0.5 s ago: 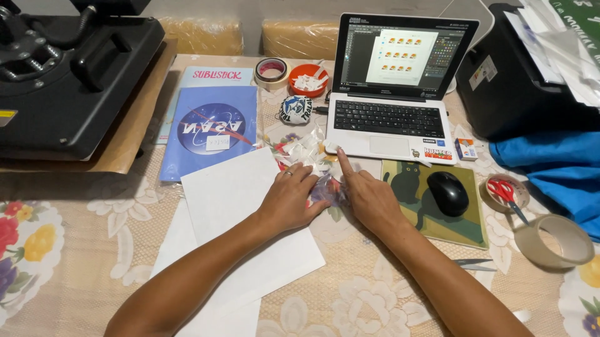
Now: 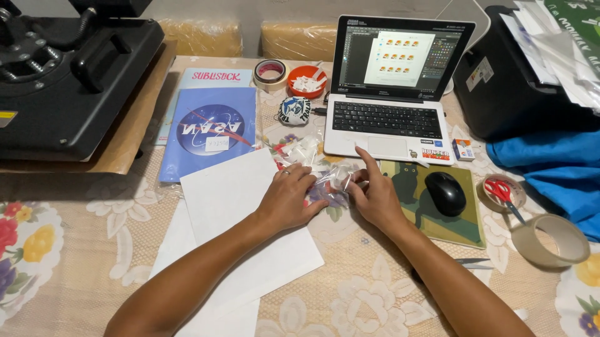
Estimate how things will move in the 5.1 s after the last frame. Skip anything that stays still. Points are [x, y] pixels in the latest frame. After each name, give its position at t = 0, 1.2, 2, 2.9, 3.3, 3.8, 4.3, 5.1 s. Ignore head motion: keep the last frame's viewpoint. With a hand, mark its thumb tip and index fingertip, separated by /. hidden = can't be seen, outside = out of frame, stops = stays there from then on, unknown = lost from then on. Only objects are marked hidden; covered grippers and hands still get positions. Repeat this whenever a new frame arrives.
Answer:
clear plastic bag: [317, 164] [318, 165] [331, 151] [333, 156] [334, 152] [334, 154] [335, 156] [321, 166]
left hand: [325, 204]/[315, 180] [319, 201]/[310, 179] [343, 189]/[343, 184] [336, 185]/[339, 177] [336, 189]/[343, 182] [337, 195]/[341, 169] [339, 199]/[342, 176] [338, 202]/[344, 178]
right hand: [350, 187]/[358, 147] [359, 180]/[370, 146] [357, 181]/[361, 156] [347, 197]/[361, 185] [348, 197]/[350, 175] [348, 203]/[350, 177] [348, 201]/[351, 174] [347, 201]/[352, 179]

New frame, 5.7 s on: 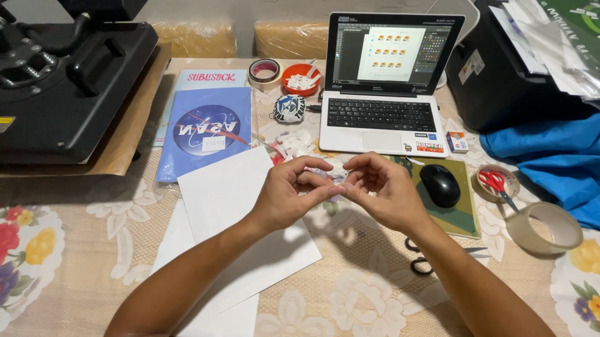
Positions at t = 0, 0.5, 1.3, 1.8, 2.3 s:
right hand: [339, 191]/[344, 168] [336, 188]/[339, 165] [337, 191]/[348, 164] [346, 180]/[361, 161] [335, 192]/[358, 154]

